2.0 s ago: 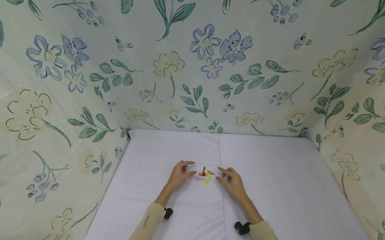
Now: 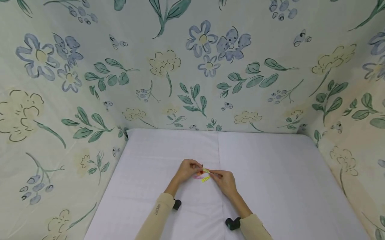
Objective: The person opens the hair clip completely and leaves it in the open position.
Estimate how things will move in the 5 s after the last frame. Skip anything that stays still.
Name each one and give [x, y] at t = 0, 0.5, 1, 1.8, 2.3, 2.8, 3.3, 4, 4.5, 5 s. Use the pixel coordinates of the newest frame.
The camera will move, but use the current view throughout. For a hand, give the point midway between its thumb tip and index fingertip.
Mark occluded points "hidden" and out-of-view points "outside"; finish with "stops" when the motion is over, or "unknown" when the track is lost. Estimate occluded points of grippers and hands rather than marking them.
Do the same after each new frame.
light green hair clip: [206, 170] [207, 170] [206, 170] [205, 164] [203, 158] [203, 155] [203, 155] [204, 149] stops
left hand: [205, 169] [205, 170] [205, 170] [204, 164] [204, 158] [203, 154] [204, 154] [203, 149] stops
right hand: [213, 173] [213, 174] [212, 173] [211, 165] [210, 159] [210, 156] [210, 155] [210, 150] stops

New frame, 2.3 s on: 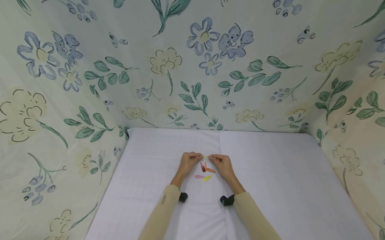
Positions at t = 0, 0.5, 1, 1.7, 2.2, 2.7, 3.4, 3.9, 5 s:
light green hair clip: [205, 157] [205, 154] [205, 154] [205, 148] stops
left hand: [205, 157] [205, 153] [205, 154] [204, 149] [205, 149] [204, 148] [204, 155] [205, 164] [205, 167]
right hand: [212, 158] [211, 155] [212, 155] [211, 149] [212, 149] [212, 149] [212, 155] [212, 164] [209, 170]

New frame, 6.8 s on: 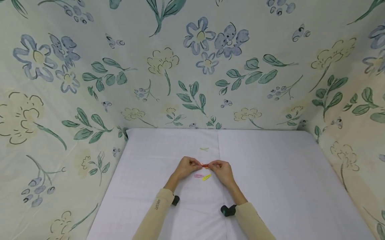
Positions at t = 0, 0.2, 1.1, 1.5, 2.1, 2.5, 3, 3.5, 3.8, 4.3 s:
dark red hair clip: [205, 165] [205, 165] [204, 164] [204, 161] [203, 158] stops
left hand: [205, 167] [204, 167] [203, 163] [203, 161] [203, 158] stops
right hand: [212, 166] [212, 166] [211, 166] [210, 163] [209, 159] [210, 159] [210, 157] [210, 155] [206, 155] [205, 158]

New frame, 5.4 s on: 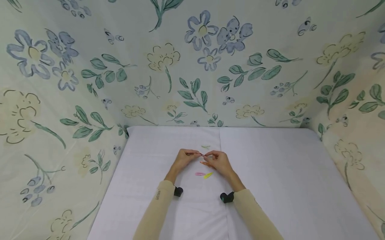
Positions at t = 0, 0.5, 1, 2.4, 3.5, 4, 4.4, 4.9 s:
left hand: [203, 154] [205, 154] [205, 151] [204, 164] [205, 159] stops
right hand: [207, 158] [211, 156] [212, 152] [211, 166] [212, 160] stops

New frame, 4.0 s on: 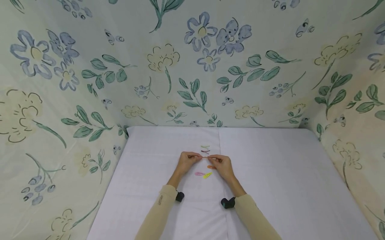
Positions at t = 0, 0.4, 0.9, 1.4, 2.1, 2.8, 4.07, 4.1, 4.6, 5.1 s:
right hand: [211, 159] [211, 159] [212, 159] [212, 158] [208, 159] [206, 164] [213, 159] [213, 159] [211, 157] [217, 161]

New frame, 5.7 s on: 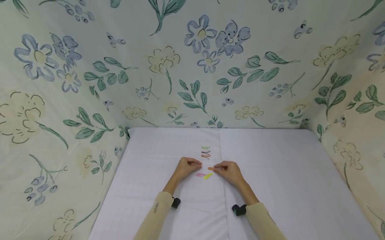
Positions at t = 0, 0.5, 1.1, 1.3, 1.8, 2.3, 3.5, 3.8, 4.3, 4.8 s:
orange hair clip: [212, 169] [210, 168] [206, 167] [206, 167] [206, 167] stops

